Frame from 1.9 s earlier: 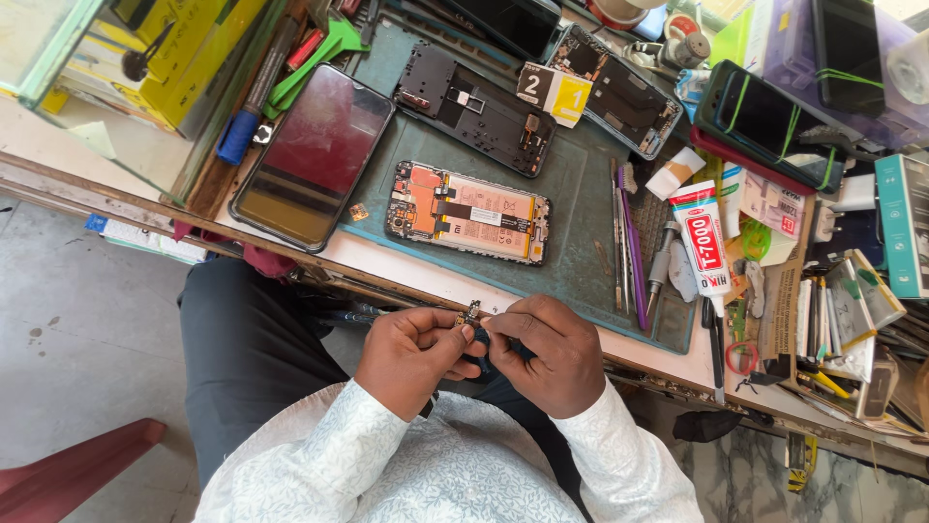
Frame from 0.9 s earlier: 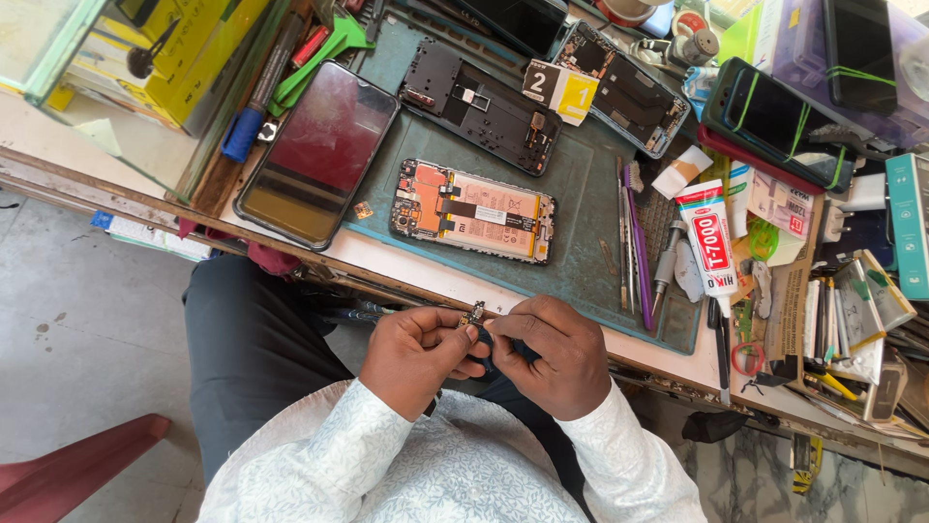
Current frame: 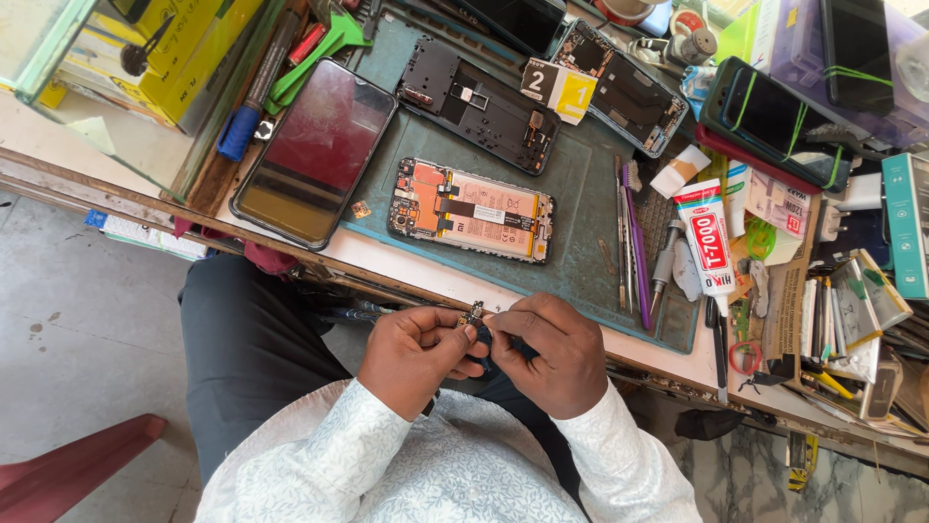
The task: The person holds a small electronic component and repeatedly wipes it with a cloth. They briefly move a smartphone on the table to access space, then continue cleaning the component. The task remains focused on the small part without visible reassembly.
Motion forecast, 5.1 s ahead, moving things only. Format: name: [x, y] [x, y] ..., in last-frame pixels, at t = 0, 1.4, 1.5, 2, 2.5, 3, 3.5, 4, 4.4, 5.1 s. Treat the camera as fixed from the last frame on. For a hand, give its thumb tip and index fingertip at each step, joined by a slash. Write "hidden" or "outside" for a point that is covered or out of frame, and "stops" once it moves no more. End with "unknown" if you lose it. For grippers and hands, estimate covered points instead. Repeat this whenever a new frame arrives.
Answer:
small circuit board: [475, 314] [475, 313] [474, 313] [475, 312] [476, 315] [473, 315] [483, 338] [493, 356] [497, 355] [500, 360]
thin metal pick tool: [493, 314] [493, 314] [495, 315] [505, 320] [515, 325] [514, 321] [532, 331] hidden hidden [537, 337]
left hand: [470, 330]/[478, 328] [469, 330]/[476, 326] [470, 330]/[477, 326] [469, 331]/[478, 327] [469, 332]/[477, 328] [467, 331]/[475, 329] [473, 348]/[488, 352] [475, 360]/[503, 356] [478, 361]/[512, 351] [477, 359]/[509, 363]
right hand: [497, 331]/[499, 319] [495, 333]/[498, 320] [491, 338]/[494, 326] [493, 336]/[496, 324] [504, 326]/[501, 311] [504, 320]/[502, 307] [508, 328]/[514, 321] [517, 349]/[515, 340] [515, 348]/[515, 337] [511, 339]/[515, 329]

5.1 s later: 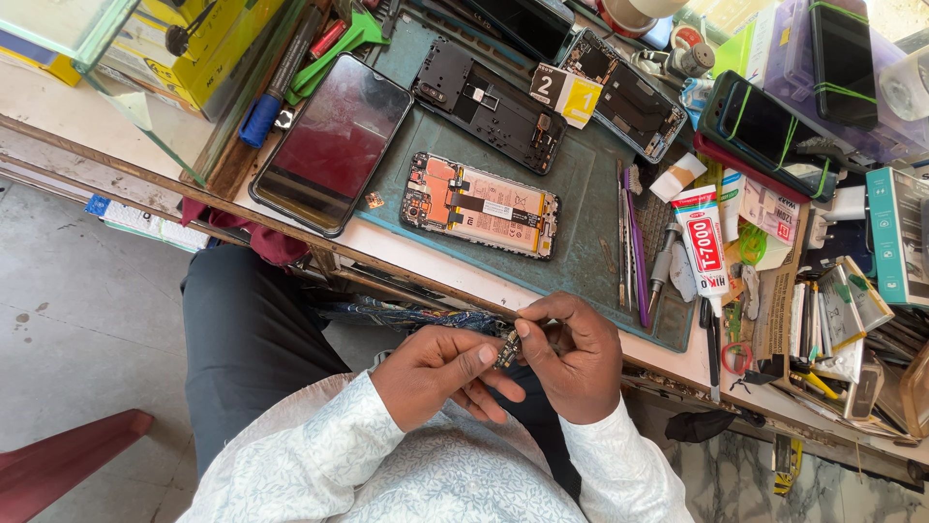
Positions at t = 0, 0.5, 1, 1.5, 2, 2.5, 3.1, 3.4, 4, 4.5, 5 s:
small circuit board: [509, 349] [505, 338] [500, 337] [500, 335] [500, 333] [498, 332] [479, 309] [479, 308] [486, 312] [488, 306] [489, 305]
thin metal pick tool: [547, 325] [549, 322] [554, 321] hidden hidden hidden [563, 311] [527, 307] [521, 317] stops
left hand: [488, 347]/[516, 353] [487, 347]/[510, 334] [484, 345]/[504, 331] [482, 344]/[501, 331] [484, 341]/[504, 327] [483, 339]/[501, 323] [464, 322]/[478, 313] [466, 322]/[478, 317] [482, 329]/[492, 325] [482, 311]/[496, 332] [483, 307]/[499, 328]
right hand: [522, 327]/[525, 318] [524, 322]/[526, 313] [569, 305]/[561, 287] [648, 355]/[635, 348] [632, 356]/[623, 349] [612, 350]/[605, 343] [539, 302]/[530, 286] [517, 308]/[516, 295] [508, 319]/[507, 304] stops

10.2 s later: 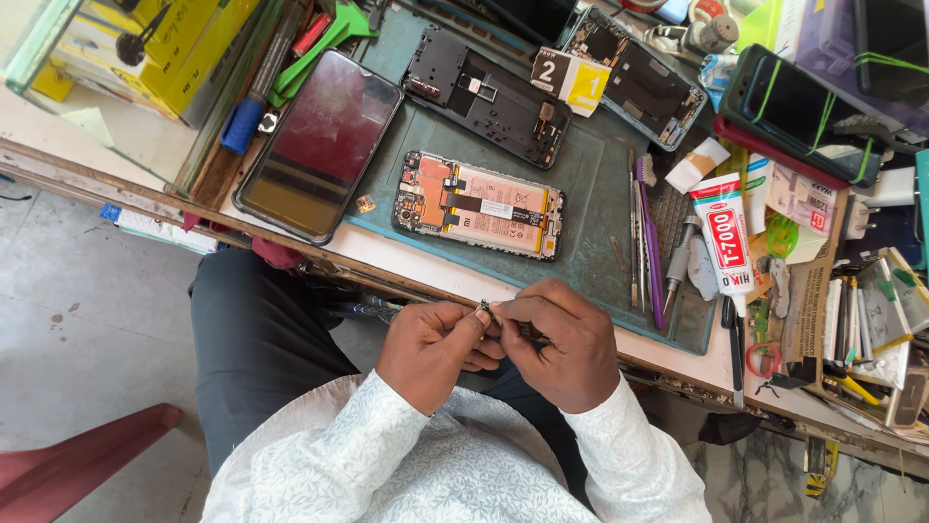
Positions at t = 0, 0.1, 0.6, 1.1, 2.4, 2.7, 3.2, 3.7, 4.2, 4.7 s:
small circuit board: [483, 307] [481, 307] [483, 305] [481, 308] [483, 308] [480, 307] [483, 322] [487, 342] [489, 336] [494, 311]
thin metal pick tool: [524, 330] [523, 331] [525, 329] [525, 330] [525, 331] [525, 328] [529, 325] [540, 340] [537, 343] [544, 335]
left hand: [479, 313]/[498, 333] [479, 312]/[498, 332] [480, 312]/[498, 332] [478, 313]/[499, 331] [479, 312]/[498, 332] [477, 311]/[495, 333] [487, 336]/[492, 350] [487, 362]/[467, 372] [482, 329]/[484, 329] [492, 329]/[496, 315]
right hand: [504, 321]/[503, 309] [502, 325]/[502, 312] [506, 319]/[504, 309] [504, 321]/[503, 310] [503, 322]/[503, 311] [510, 318]/[509, 307] [500, 325]/[504, 316] [506, 342]/[508, 332] [502, 348]/[509, 336] [510, 336]/[514, 326]

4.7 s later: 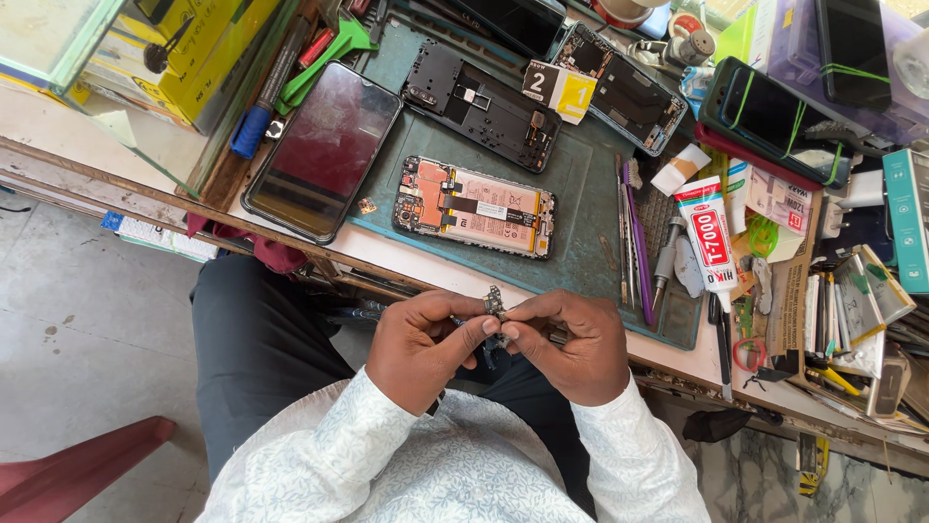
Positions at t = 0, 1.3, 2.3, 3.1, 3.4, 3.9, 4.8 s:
small circuit board: [495, 307] [484, 295] stops
thin metal pick tool: [543, 328] [525, 315] [521, 326] stops
left hand: [494, 322]/[497, 310] [482, 319]/[492, 327] stops

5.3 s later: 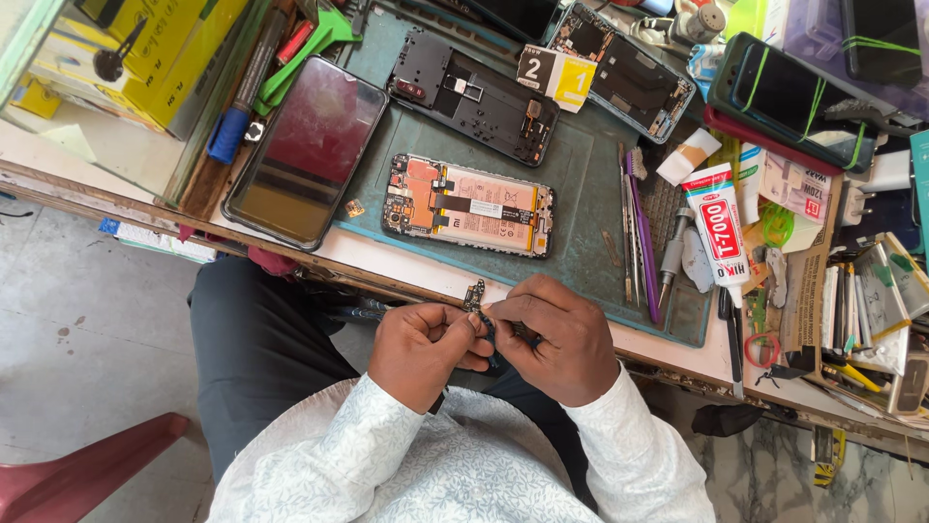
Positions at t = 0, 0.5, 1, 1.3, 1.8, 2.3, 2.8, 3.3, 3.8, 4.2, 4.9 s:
right hand: [497, 321]/[497, 310] [498, 321]/[499, 313] [500, 322]/[500, 311] [501, 324]/[504, 312] [509, 332]/[506, 319] [512, 328]/[512, 317] [511, 331]/[510, 318] stops

